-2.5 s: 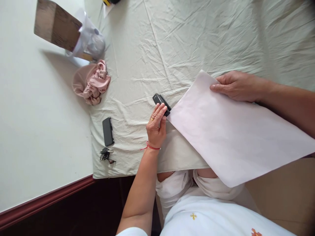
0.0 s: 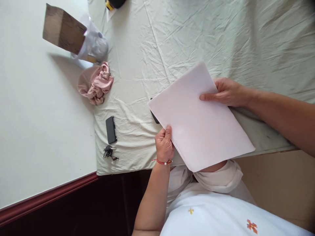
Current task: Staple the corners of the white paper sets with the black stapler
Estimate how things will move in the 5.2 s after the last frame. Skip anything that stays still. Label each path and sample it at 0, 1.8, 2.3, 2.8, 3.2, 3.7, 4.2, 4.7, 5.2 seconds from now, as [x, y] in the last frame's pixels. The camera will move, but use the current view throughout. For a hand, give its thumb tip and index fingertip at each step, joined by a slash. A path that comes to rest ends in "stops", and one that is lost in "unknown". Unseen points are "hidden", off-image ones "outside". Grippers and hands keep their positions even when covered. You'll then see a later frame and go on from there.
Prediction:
stack of white paper sheets: [201, 119] hidden [207, 132] [208, 133] [211, 135] [208, 135] [209, 133] stops
left hand: [171, 125]/[174, 127] [157, 125]/[152, 124] [172, 136]/[172, 143] [164, 135]/[155, 133] [160, 136]/[164, 135] [165, 135]/[164, 140] [161, 136]/[160, 138] [160, 135]/[149, 131] [159, 136]/[161, 140]

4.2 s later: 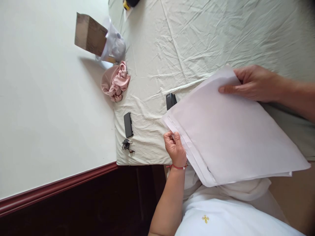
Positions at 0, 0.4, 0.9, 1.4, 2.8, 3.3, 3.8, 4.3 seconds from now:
stack of white paper sheets: [230, 131] [231, 131] [231, 130] [230, 129] [226, 135] [222, 135] [219, 138] [218, 140]
left hand: [175, 132]/[174, 134] [175, 132]/[163, 127] [173, 132]/[175, 136] [173, 132]/[175, 134] [175, 132]/[178, 131] stops
right hand: [218, 92]/[220, 92] [217, 92]/[222, 92] [220, 90]/[222, 88] [220, 87]/[220, 87] [222, 85]/[232, 88] [218, 87]/[223, 92] [217, 91]/[226, 98] [215, 92]/[225, 99]

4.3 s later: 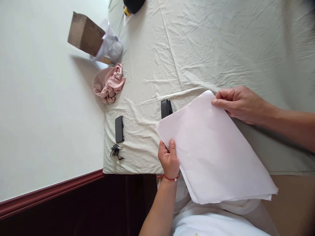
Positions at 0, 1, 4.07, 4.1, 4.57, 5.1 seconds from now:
stack of white paper sheets: [213, 150] [167, 104] [230, 162] [231, 162] [235, 159] [242, 152]
left hand: [172, 140]/[172, 139] [142, 127]/[142, 118] [188, 152]/[185, 151] [189, 152]/[185, 151] [184, 140]/[183, 143] [166, 130]/[165, 127]
right hand: [210, 102]/[219, 109] [218, 135]/[192, 117] [222, 126]/[211, 123] [221, 127]/[212, 123] [209, 117]/[222, 120] [215, 110]/[217, 115]

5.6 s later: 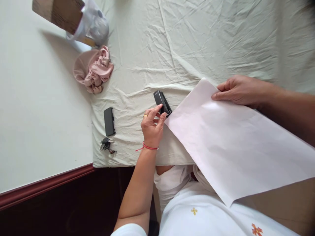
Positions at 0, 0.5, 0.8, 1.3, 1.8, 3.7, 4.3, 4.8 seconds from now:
stack of white paper sheets: [234, 140] [231, 138] [232, 139] [227, 139] [230, 140] [208, 128] [202, 127] [199, 123]
black stapler: [162, 104] [160, 94] stops
left hand: [166, 113]/[163, 105] [159, 116]/[162, 119] [169, 119]/[167, 122] [168, 117]/[165, 118] [160, 117]/[156, 113] [172, 137]/[170, 149] [164, 131]/[166, 136] [163, 130]/[162, 136]
right hand: [214, 100]/[212, 105] [215, 98]/[212, 100] [214, 101]/[213, 105] [214, 95]/[216, 101] [216, 92]/[217, 99] [208, 88]/[211, 95] [205, 103]/[202, 102] [205, 98]/[202, 92]

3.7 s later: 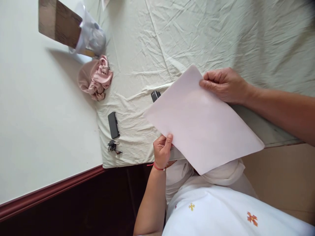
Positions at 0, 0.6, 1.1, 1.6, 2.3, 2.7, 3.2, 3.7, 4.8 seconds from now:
stack of white paper sheets: [202, 123] [197, 122] [195, 118] stops
left hand: [169, 134]/[169, 145] [161, 129]/[164, 133] [160, 127]/[161, 133] [160, 127]/[157, 129] [157, 128]/[157, 129] [157, 127]/[149, 126] [159, 127]/[160, 125] stops
right hand: [197, 84]/[203, 91] [197, 99]/[196, 98] [197, 94]/[195, 89] [200, 92]/[203, 94] stops

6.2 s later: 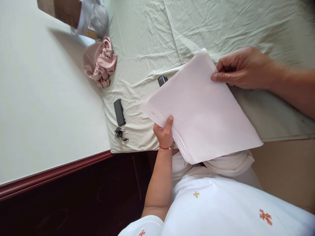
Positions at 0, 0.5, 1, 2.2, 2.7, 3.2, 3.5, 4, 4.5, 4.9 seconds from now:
stack of white paper sheets: [202, 111] [202, 110] [203, 111] [207, 109] [209, 108] [209, 107] [208, 107] [206, 110] [207, 103] [205, 108]
left hand: [172, 116]/[167, 111] [166, 115]/[166, 114] [162, 115]/[164, 112] [160, 116]/[163, 112] [168, 115]/[165, 112] stops
right hand: [212, 80]/[217, 80] [213, 76]/[216, 77] [211, 78]/[216, 76] [224, 72]/[220, 74] [227, 70]/[222, 73] [229, 67]/[227, 69] [226, 71]/[224, 72] [220, 75]/[222, 76] [218, 66]/[224, 62] [214, 72]/[217, 70]

